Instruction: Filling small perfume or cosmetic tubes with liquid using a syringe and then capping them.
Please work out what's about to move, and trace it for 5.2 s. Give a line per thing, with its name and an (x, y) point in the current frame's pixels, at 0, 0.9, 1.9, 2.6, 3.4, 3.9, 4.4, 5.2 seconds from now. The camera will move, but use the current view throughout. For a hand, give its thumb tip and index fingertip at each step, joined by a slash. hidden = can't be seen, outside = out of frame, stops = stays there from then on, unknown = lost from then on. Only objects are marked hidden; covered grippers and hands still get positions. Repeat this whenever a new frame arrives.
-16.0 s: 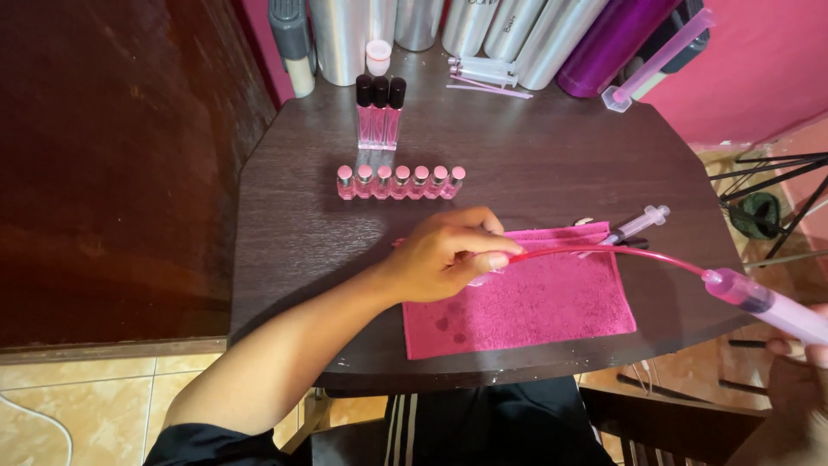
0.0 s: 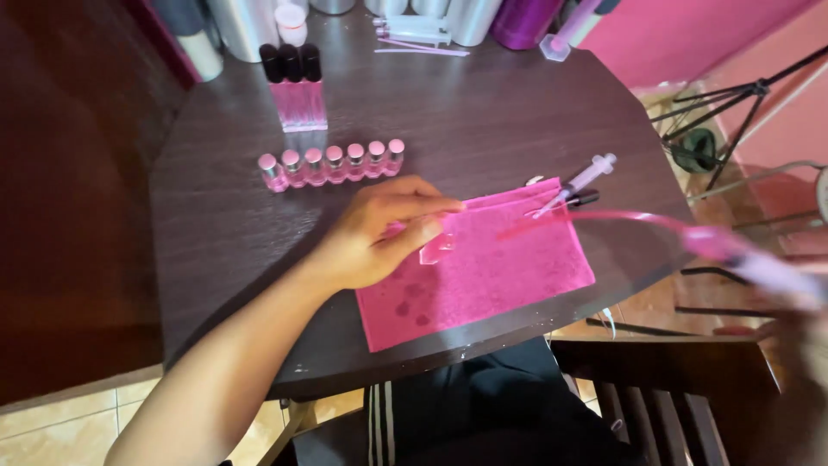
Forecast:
clear syringe with needle: (586, 176) (586, 176) (602, 230) (662, 197) (621, 143) (643, 144) (519, 228) (546, 217)
translucent needle cap: (547, 207) (547, 207) (492, 239) (404, 199) (401, 190) (406, 194) (405, 196) (402, 200)
left hand: (440, 225)/(464, 207) (434, 271)/(453, 242) (436, 253)/(434, 210) (391, 202)/(381, 201) (384, 216)/(378, 219) (380, 208)/(386, 206) (434, 267)/(460, 236) (442, 276)/(446, 259)

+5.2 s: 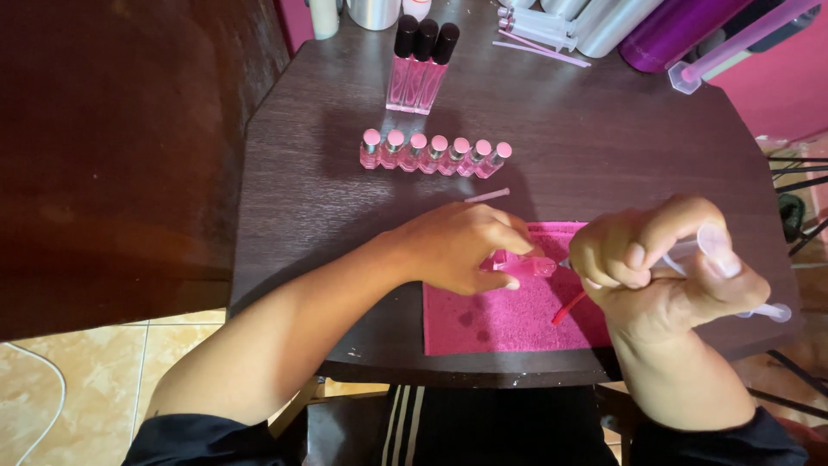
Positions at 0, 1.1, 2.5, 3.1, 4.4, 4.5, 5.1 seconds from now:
clear syringe with needle: (673, 255) (616, 253) (603, 220) (600, 205) (606, 212) (606, 212) (607, 204)
left hand: (514, 285)/(519, 269) (544, 291)/(562, 282) (573, 233)/(572, 271) (567, 226)/(568, 255) (565, 228)/(573, 256) (565, 228)/(574, 256) (563, 228)/(567, 258)
right hand: (712, 254)/(645, 258) (640, 249)/(593, 256) (665, 192)/(627, 222) (667, 168)/(633, 204) (689, 177)/(652, 210) (691, 177)/(654, 211) (691, 165)/(656, 196)

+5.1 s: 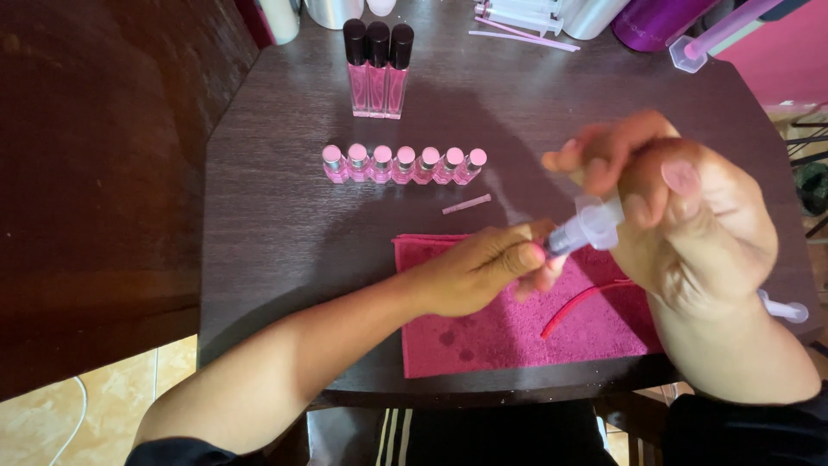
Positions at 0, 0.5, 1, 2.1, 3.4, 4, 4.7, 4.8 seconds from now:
clear syringe with needle: (585, 228) (527, 190) (517, 195) (525, 189) (529, 201) (532, 194) (569, 199) (568, 211)
open slim glass perfume bottle: hidden (490, 315) (491, 320) (496, 323) (497, 337) (487, 304) (488, 330) (477, 343)
left hand: (539, 252)/(549, 279) (508, 226)/(546, 244) (504, 226)/(526, 250) (507, 224)/(524, 256) (509, 237)/(527, 271) (493, 222)/(548, 230) (516, 250)/(564, 261) (530, 262)/(565, 274)
right hand: (672, 191)/(636, 225) (561, 101)/(540, 126) (540, 109)/(518, 125) (550, 101)/(543, 111) (558, 103)/(550, 124) (585, 100)/(555, 123) (630, 113)/(601, 124) (619, 127)/(593, 136)

